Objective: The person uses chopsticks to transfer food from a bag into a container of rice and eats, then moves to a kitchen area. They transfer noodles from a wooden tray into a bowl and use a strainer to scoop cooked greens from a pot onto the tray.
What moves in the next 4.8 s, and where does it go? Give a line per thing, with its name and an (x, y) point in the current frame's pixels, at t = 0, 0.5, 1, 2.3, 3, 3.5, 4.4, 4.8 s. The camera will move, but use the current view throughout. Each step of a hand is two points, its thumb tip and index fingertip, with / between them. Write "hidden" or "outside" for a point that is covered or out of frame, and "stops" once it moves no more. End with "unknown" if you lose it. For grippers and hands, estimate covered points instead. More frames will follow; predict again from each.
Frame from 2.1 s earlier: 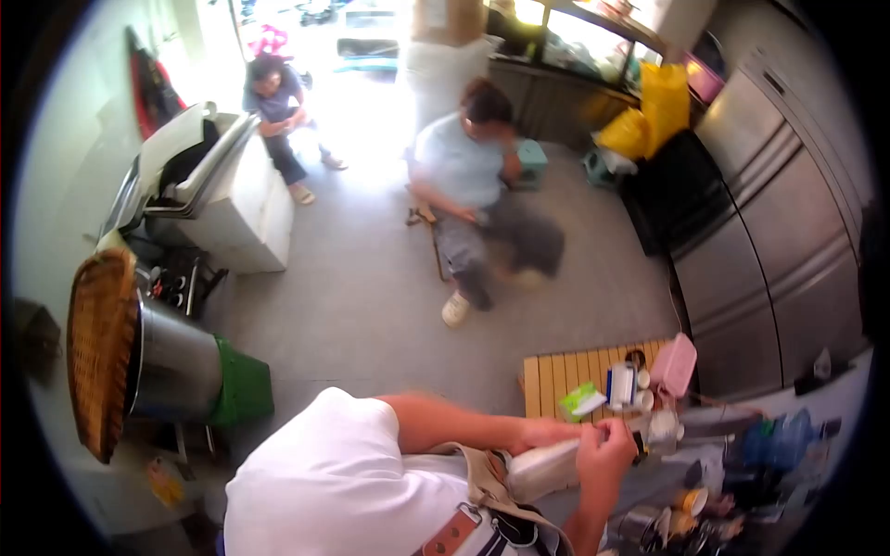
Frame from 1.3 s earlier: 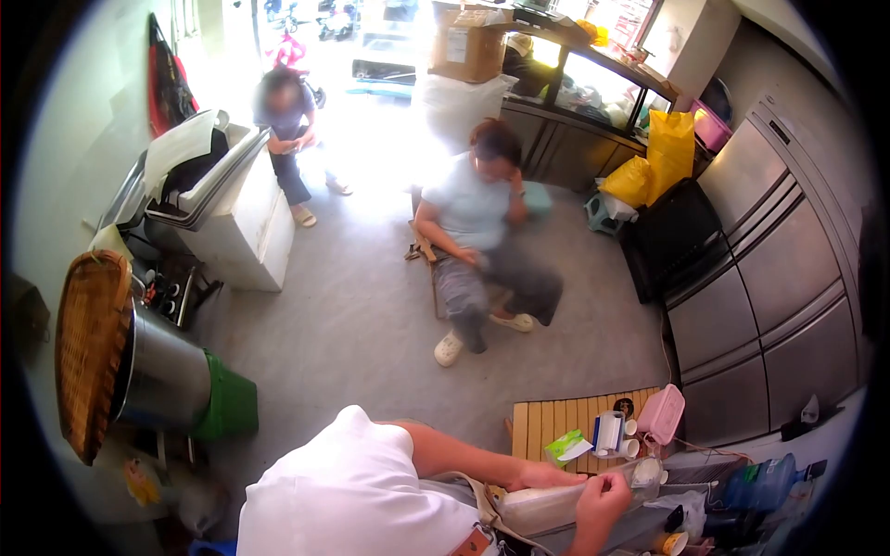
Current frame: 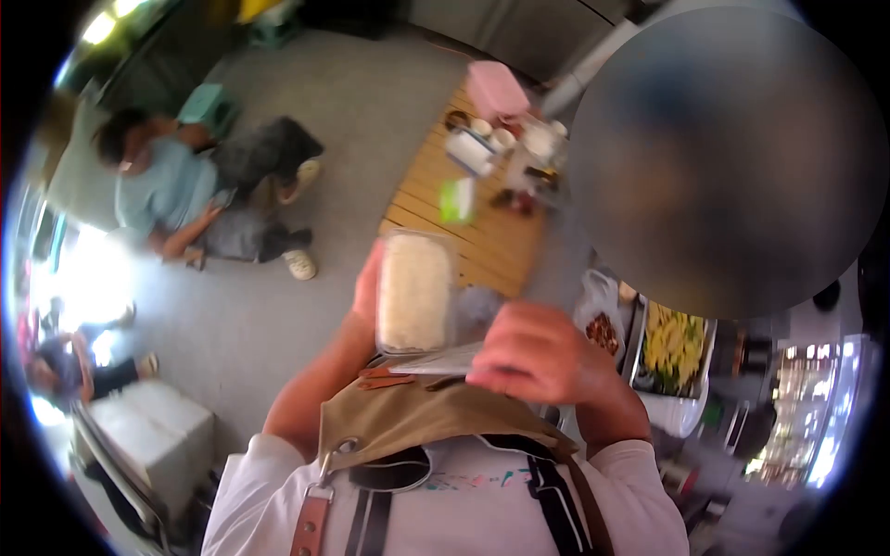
clear plastic container of rice: (416, 292) (402, 242) (388, 196) outside outside outside outside outside
clear plastic lid: (442, 361) (516, 262) (508, 229) hidden hidden hidden hidden hidden
pair of wooden chopsticks: hidden hidden hidden hidden hidden hidden outside (311, 3)
left hand: (378, 240)/(426, 244) (374, 204)/(412, 200) (349, 163)/(389, 166) outside outside outside outside outside
right hand: (483, 370)/(494, 358) (544, 241)/(550, 246) (479, 238)/(483, 245) outside outside unknown

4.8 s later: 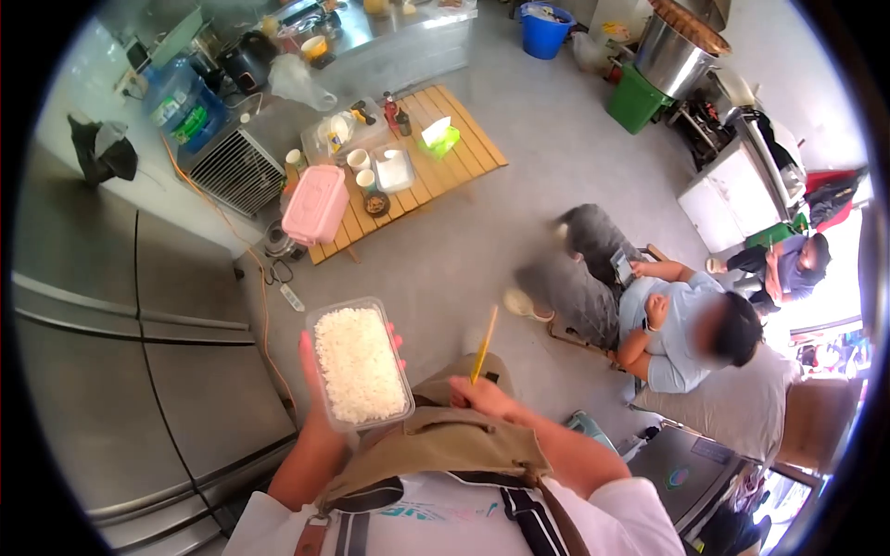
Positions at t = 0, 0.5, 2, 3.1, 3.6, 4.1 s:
clear plastic container of rice: (359, 364) (389, 144) outside (426, 52) outside outside
pair of wooden chopsticks: (483, 350) (478, 133) (532, 26) (461, 71) outside outside
left hand: (302, 331)/(374, 316) (341, 125)/(402, 115) outside (403, 64)/(405, 60) outside outside
right hand: (454, 382)/(467, 402) (462, 152)/(466, 172) (549, 24)/(555, 33) (446, 69)/(434, 75) outside outside

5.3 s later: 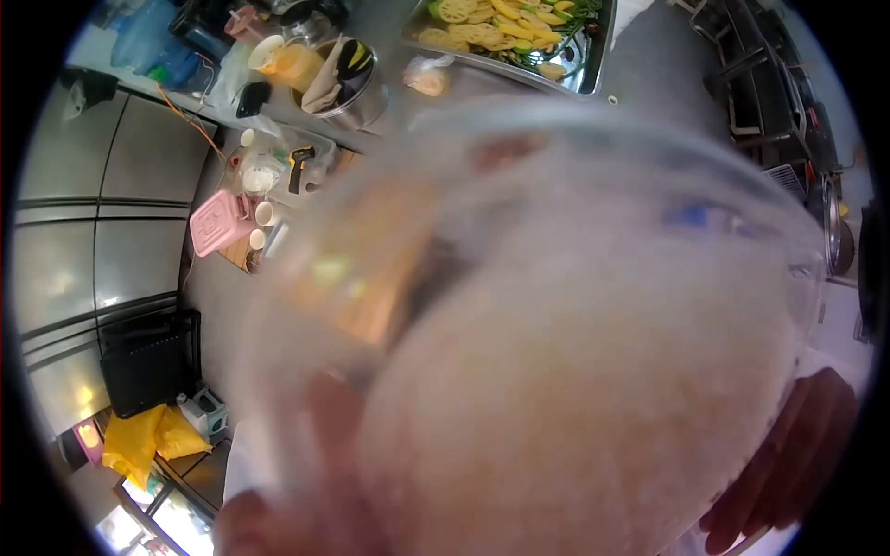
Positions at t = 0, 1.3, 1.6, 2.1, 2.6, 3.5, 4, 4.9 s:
clear plastic container of rice: (556, 361) (360, 193) (411, 179) (447, 168) (448, 162) stops
pair of wooden chopsticks: hidden (605, 132) (598, 164) (581, 145) (567, 145) (566, 148) (525, 150) (573, 124)
left hand: (249, 317)/(587, 287) (311, 145)/(370, 137) (364, 145)/(412, 141) (405, 137)/(443, 136) (406, 132)/(449, 133) (410, 131)/(454, 131) (412, 122)/(450, 120) (410, 122)/(447, 128)

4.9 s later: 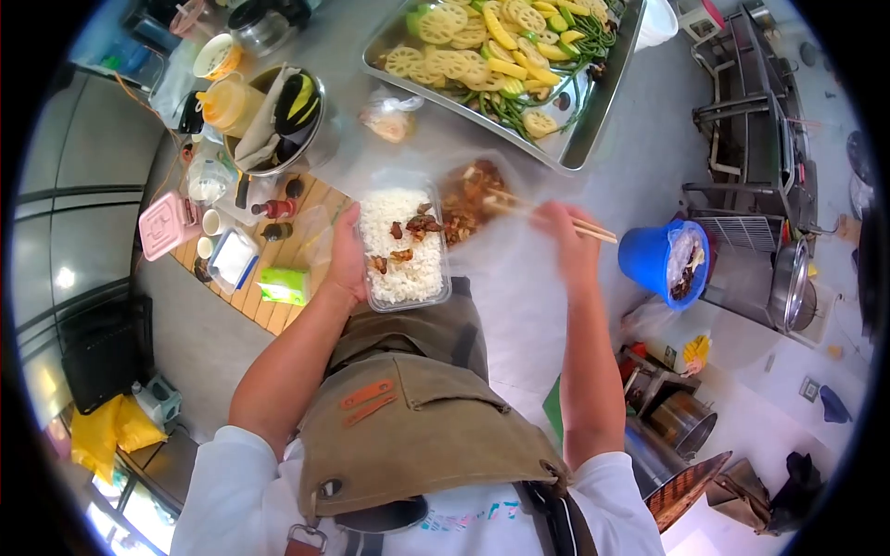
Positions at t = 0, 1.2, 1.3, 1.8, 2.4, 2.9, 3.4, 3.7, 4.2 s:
clear plastic container of rice: (403, 246) (405, 238) (404, 237) (405, 239) (400, 243) (373, 268) (351, 316) (403, 368) (619, 442)
pair of wooden chopsticks: (551, 217) (540, 205) (542, 208) (544, 210) (562, 234) (452, 335) (385, 424) (515, 495) (672, 479)
left hand: (358, 201)/(403, 202) (360, 193)/(407, 197) (360, 194)/(407, 198) (358, 195)/(403, 197) (354, 201)/(404, 202) (324, 216)/(384, 212) (289, 239)/(354, 240) (349, 282)/(433, 300) (640, 398)/(653, 395)
right hand: (554, 202)/(543, 208) (542, 189)/(529, 196) (544, 192)/(532, 199) (548, 195)/(537, 202) (560, 216)/(549, 218) (449, 335)/(455, 327) (384, 440)/(382, 431) (546, 525)/(531, 501) (685, 484)/(675, 480)

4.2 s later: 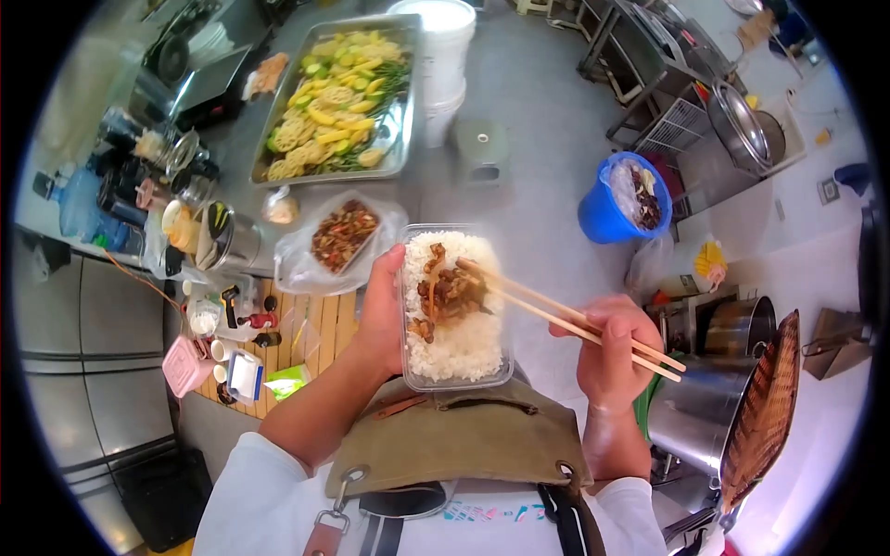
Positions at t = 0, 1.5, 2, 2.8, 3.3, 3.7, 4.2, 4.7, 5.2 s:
clear plastic container of rice: (455, 307) (624, 51) (612, 6) outside outside outside outside outside outside
pair of wooden chopsticks: (570, 320) (714, 38) (659, 17) outside outside outside outside outside outside
left hand: (400, 242)/(458, 247) (593, 21)/(623, 50) outside outside outside outside outside outside outside
right hand: (605, 318)/(581, 320) (711, 33)/(712, 33) (669, 12)/(666, 18) outside outside outside outside outside outside

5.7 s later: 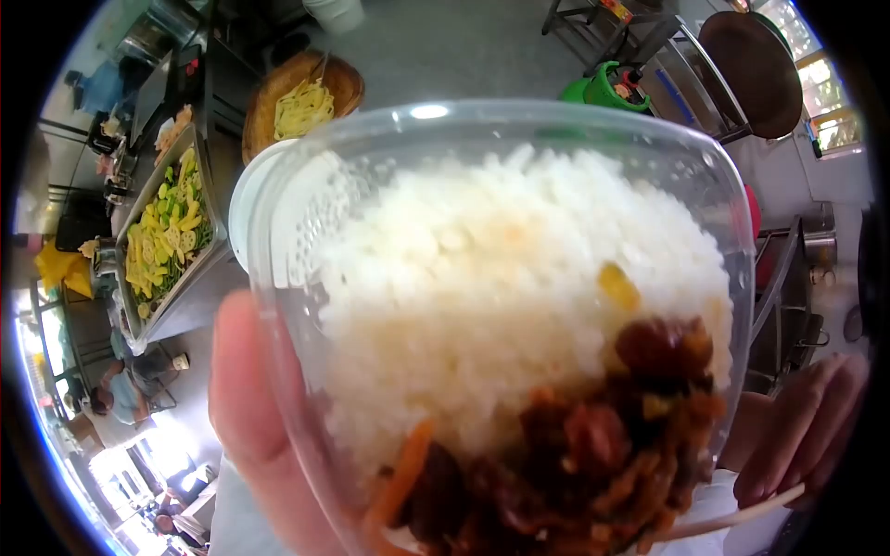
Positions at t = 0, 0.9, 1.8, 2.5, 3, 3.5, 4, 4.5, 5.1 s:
clear plastic container of rice: (508, 347) (658, 314) outside outside outside outside outside outside outside
pair of wooden chopsticks: (730, 518) (810, 409) (685, 7) outside outside outside outside outside outside
left hand: (228, 270)/(430, 243) (390, 288)/(605, 326) outside outside outside outside outside outside outside

